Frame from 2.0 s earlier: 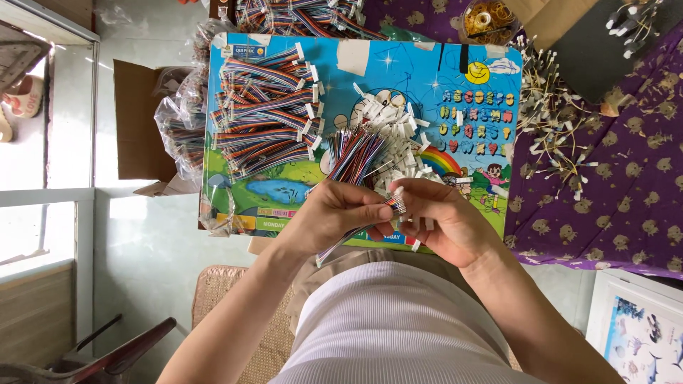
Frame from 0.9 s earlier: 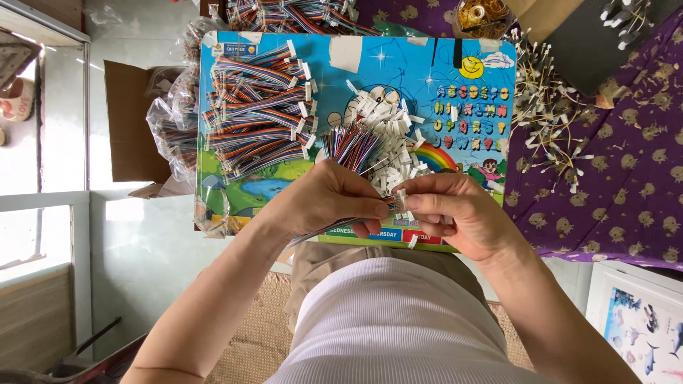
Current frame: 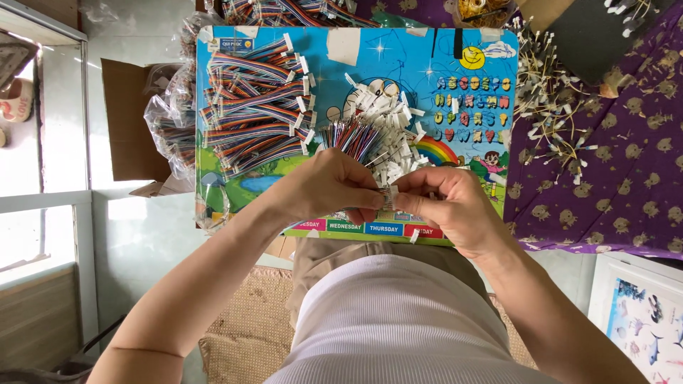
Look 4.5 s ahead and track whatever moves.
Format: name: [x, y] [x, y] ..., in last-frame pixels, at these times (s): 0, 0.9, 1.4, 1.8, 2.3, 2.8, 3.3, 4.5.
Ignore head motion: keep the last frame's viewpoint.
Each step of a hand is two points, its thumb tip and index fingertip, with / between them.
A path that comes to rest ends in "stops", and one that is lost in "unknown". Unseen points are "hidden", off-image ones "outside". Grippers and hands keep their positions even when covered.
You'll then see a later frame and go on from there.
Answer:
multicolored ribbon cable with white connectors: [381, 199] [383, 192] [384, 195] [362, 211] [369, 207] [371, 205] [375, 205] [378, 204]
left hand: [379, 202]/[381, 206] [386, 200]/[385, 213] [379, 194]/[382, 210] [381, 186]/[379, 203] [378, 192]/[385, 208] [378, 187]/[386, 199] [373, 191]/[369, 194] [378, 191]/[379, 194]

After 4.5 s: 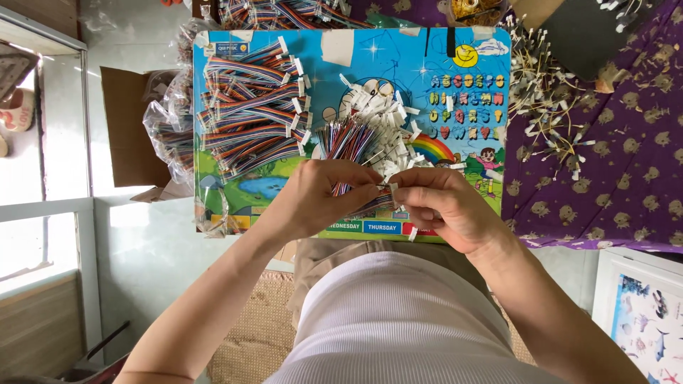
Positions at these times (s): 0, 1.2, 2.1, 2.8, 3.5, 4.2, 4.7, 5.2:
multicolored ribbon cable with white connectors: [374, 203] [378, 201] [378, 198] [377, 198] [376, 189] [371, 188] [382, 179] [384, 182]
right hand: [399, 197]/[389, 190] [397, 202]/[391, 196] [392, 195]/[390, 188] [386, 195]/[385, 187] [386, 188]/[384, 182] [387, 190]/[383, 183] [402, 181]/[393, 180] [398, 185]/[388, 183]

